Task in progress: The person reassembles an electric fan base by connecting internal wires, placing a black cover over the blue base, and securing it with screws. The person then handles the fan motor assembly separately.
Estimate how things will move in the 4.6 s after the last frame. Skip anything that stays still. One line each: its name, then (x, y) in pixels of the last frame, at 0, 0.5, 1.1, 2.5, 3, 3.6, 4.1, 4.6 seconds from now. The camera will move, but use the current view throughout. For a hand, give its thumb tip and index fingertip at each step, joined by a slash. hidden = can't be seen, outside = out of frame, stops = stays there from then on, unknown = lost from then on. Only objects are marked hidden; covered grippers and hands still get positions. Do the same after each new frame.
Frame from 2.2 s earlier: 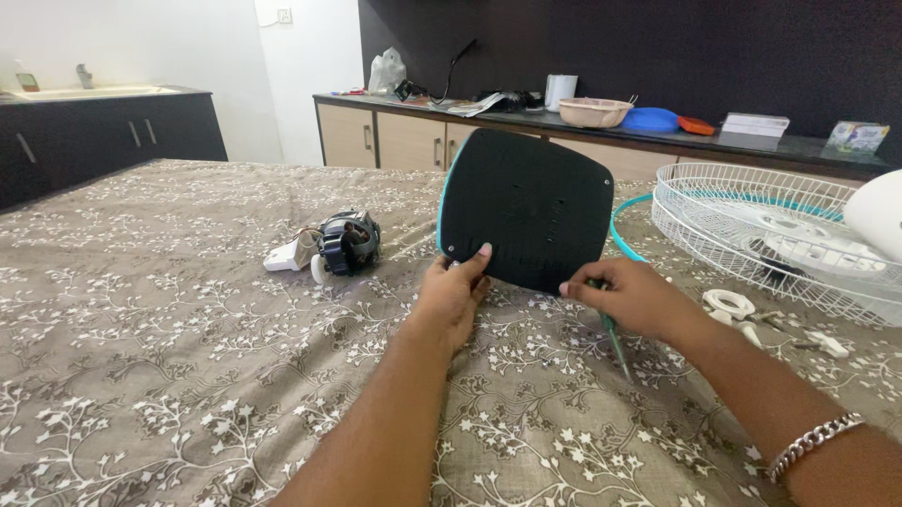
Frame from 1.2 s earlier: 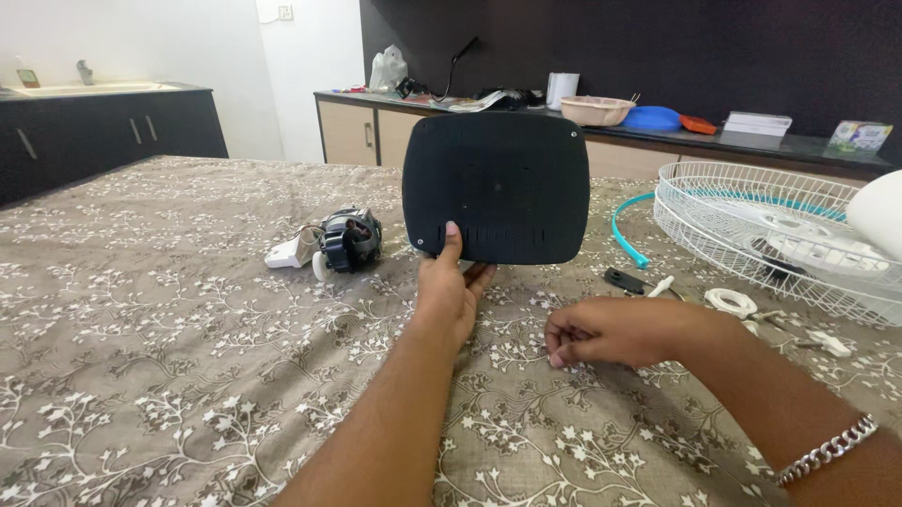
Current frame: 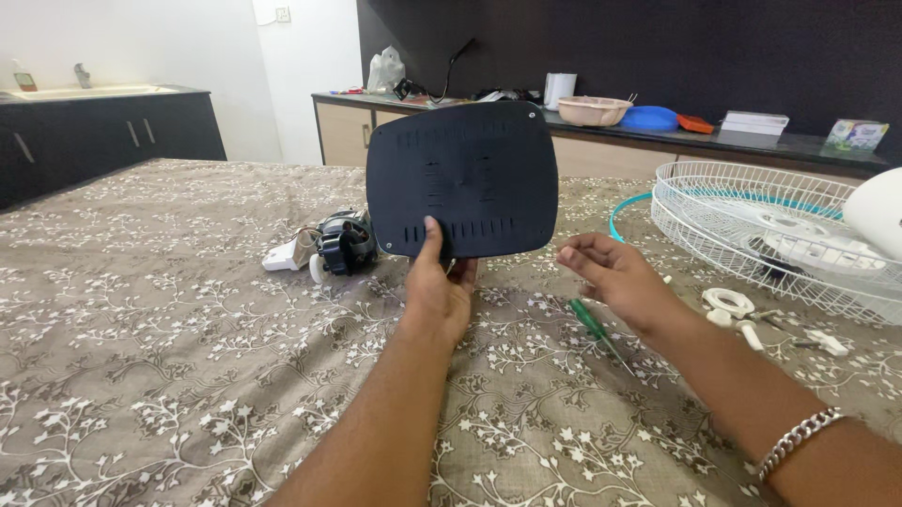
blue fan base with black bottom cover: (462, 180) (458, 197) (440, 189) (463, 198) stops
small silver screw: (560, 251) (528, 263) (558, 255) (543, 259) stops
left hand: (428, 215)/(445, 218) (484, 236)/(432, 229) (497, 227)/(463, 233) (518, 254)/(471, 244) (518, 253)/(477, 246) (522, 255)/(472, 246) stops
right hand: (568, 255)/(563, 257) (543, 264)/(532, 264) (570, 257)/(560, 246) (556, 259)/(547, 256) (544, 269)/(544, 247) (543, 270)/(549, 251) stops

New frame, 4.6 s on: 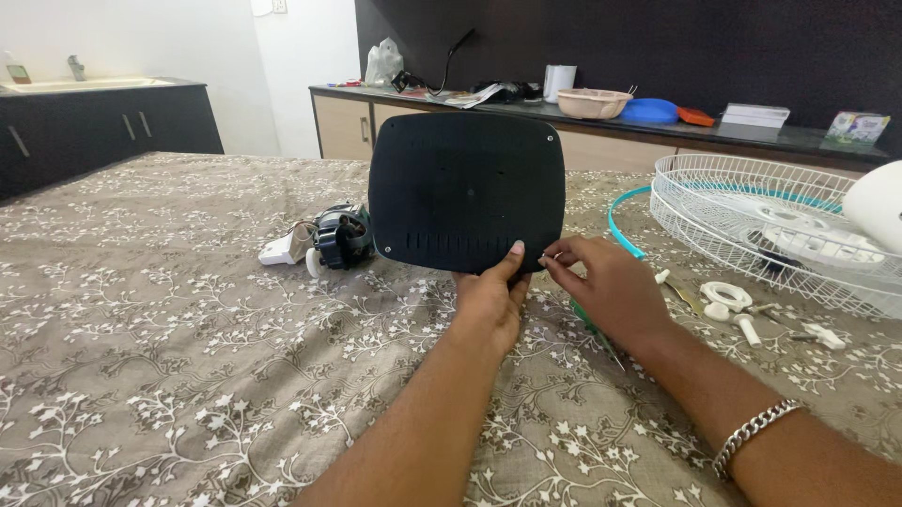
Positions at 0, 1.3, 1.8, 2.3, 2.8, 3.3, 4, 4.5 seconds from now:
green-handled screwdriver: (593, 328) hidden hidden (600, 326) (613, 225) (588, 238) (566, 242) (577, 240)
left hand: (522, 250)/(469, 241) (526, 254)/(470, 244) (519, 247)/(465, 233) (515, 241)/(453, 236) (510, 241)/(499, 241) (514, 241)/(491, 234) stops
right hand: (545, 264)/(553, 253) (543, 260)/(564, 269) (549, 253)/(566, 278) (575, 314)/(580, 299) (610, 226)/(629, 205) (576, 245)/(583, 230) (562, 256)/(565, 215) (569, 253)/(576, 214)

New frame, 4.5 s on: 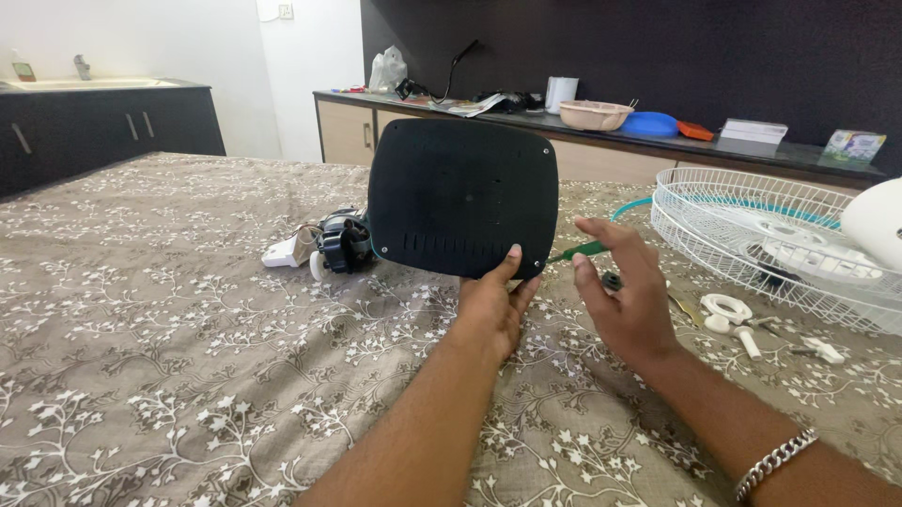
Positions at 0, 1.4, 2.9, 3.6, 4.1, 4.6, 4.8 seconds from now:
right hand: (573, 263)/(580, 225) (561, 266)/(560, 227) (570, 263)/(569, 220) (579, 255)/(586, 222) (574, 263)/(577, 234) (556, 267)/(556, 239) (568, 265)/(578, 212)

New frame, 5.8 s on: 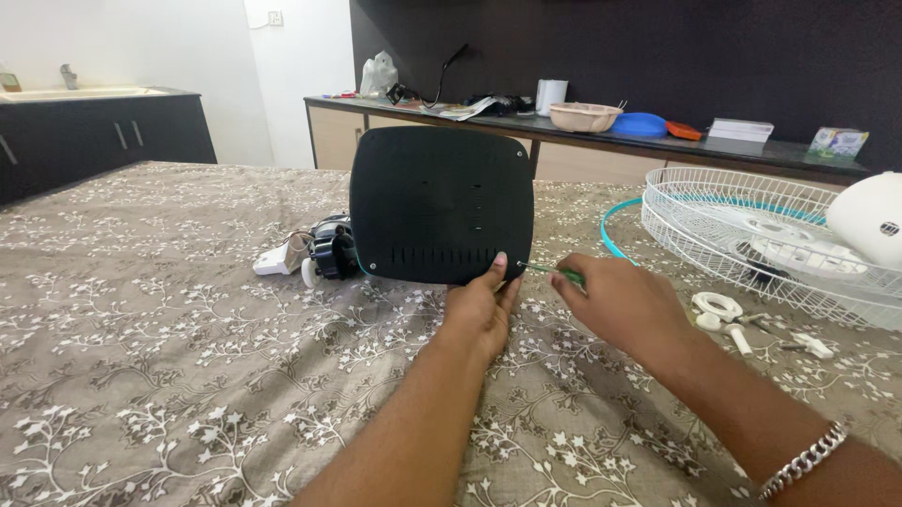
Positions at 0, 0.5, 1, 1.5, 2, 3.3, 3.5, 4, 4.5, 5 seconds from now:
blue fan base with black bottom cover: (443, 206) (467, 192) (452, 196) (453, 194) (451, 196) (547, 199) (547, 199) (526, 206) (550, 200) (507, 214)
green-handled screwdriver: (565, 275) (548, 279) (555, 278) (545, 282) (547, 284) hidden hidden hidden hidden hidden
small silver screw: (520, 265) (525, 270) (521, 266) (518, 269) (521, 267) hidden hidden hidden hidden (551, 295)
left hand: (504, 260)/(483, 254) (516, 263)/(491, 246) (509, 260)/(485, 248) (504, 261)/(478, 244) (508, 261)/(480, 247) (516, 261)/(481, 247) (517, 264)/(482, 249) (505, 236)/(454, 217) (516, 162)/(464, 142) (467, 218)/(415, 170)
right hand: (556, 282)/(564, 274) (550, 275)/(560, 290) (558, 291)/(563, 290) (545, 280)/(536, 292) (555, 286)/(543, 300) (544, 379)/(547, 367) (551, 368)/(558, 357) (559, 356)/(550, 350) (574, 312)/(575, 298) (559, 330)/(555, 323)

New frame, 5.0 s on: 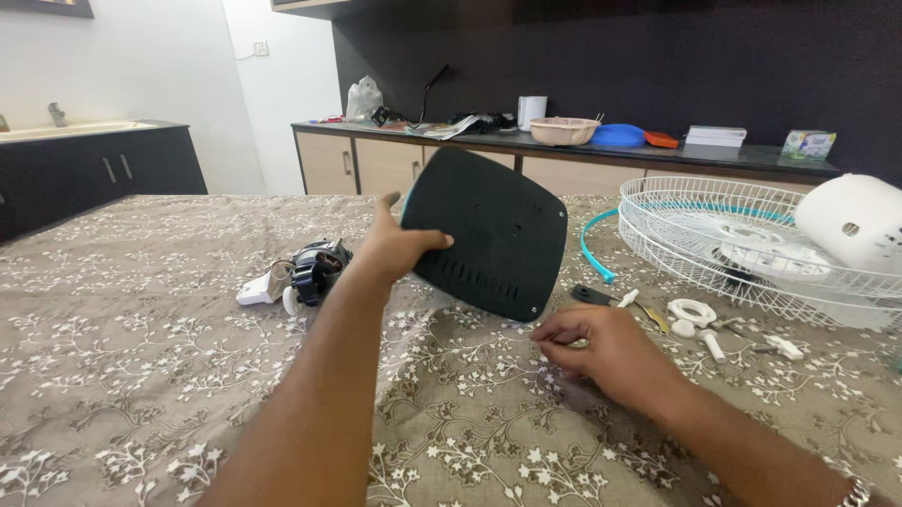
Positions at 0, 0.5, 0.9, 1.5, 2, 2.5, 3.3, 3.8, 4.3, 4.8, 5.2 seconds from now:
blue fan base with black bottom cover: (486, 232) (448, 266) (479, 242) (475, 254) (480, 259) (485, 264) (496, 260) (492, 256) (481, 269) stops
green-handled screwdriver: hidden hidden hidden (576, 365) (576, 365) (576, 365) (580, 362) (523, 271) (451, 208) (434, 239) (433, 243)
small silver screw: (533, 310) (525, 316) (562, 263) hidden hidden hidden (566, 301) hidden hidden hidden hidden
small silver screw: hidden (534, 339) (529, 332) (493, 269) (418, 221) (420, 221) (423, 216) (425, 213) (421, 220) stops
left hand: (446, 239)/(394, 195) (397, 238)/(363, 202) (425, 238)/(399, 208) (418, 239)/(397, 210) (419, 242)/(399, 209) (423, 244)/(406, 212) (439, 214)/(424, 212) (435, 219)/(420, 200) (426, 223)/(413, 211) stops
right hand: (540, 346)/(536, 338) (535, 345)/(541, 342) (541, 340)/(526, 329) (506, 268)/(494, 267) (424, 220)/(418, 220) (422, 220)/(426, 222) (572, 379)/(594, 366) (536, 273)/(531, 262) (478, 196)/(488, 173) (454, 231)/(464, 209) (455, 231)/(467, 212)

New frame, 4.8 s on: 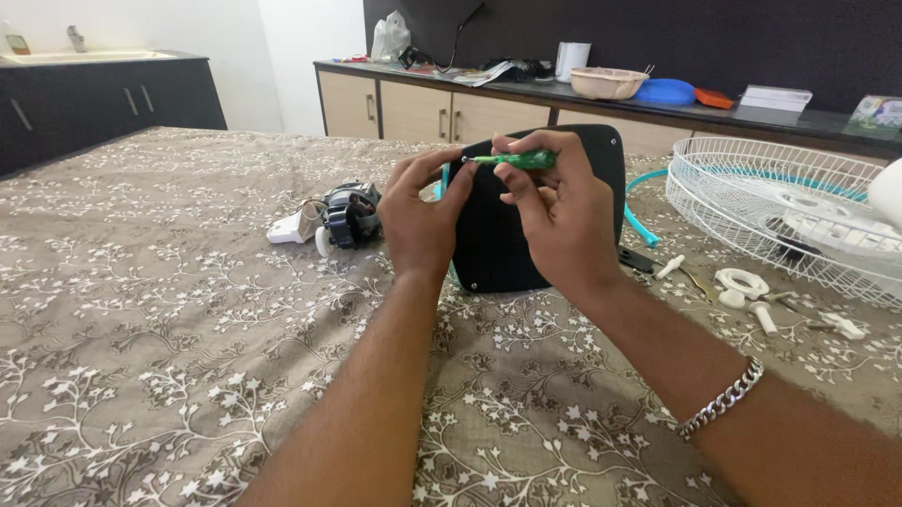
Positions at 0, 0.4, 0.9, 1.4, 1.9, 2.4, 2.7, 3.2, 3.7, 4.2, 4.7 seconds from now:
green-handled screwdriver: (513, 159) (511, 165) (499, 157) (506, 170) (481, 167) (482, 163) (489, 162) (475, 166) (487, 155) (479, 167) (483, 165)
right hand: (506, 170)/(518, 146) (506, 170)/(520, 149) (510, 158)/(515, 94) (503, 170)/(503, 126) (506, 170)/(502, 161) (500, 160)/(496, 121) (514, 158)/(504, 129) (501, 176)/(475, 135) (499, 173)/(502, 122) (492, 168)/(483, 150) (485, 166)/(490, 151)

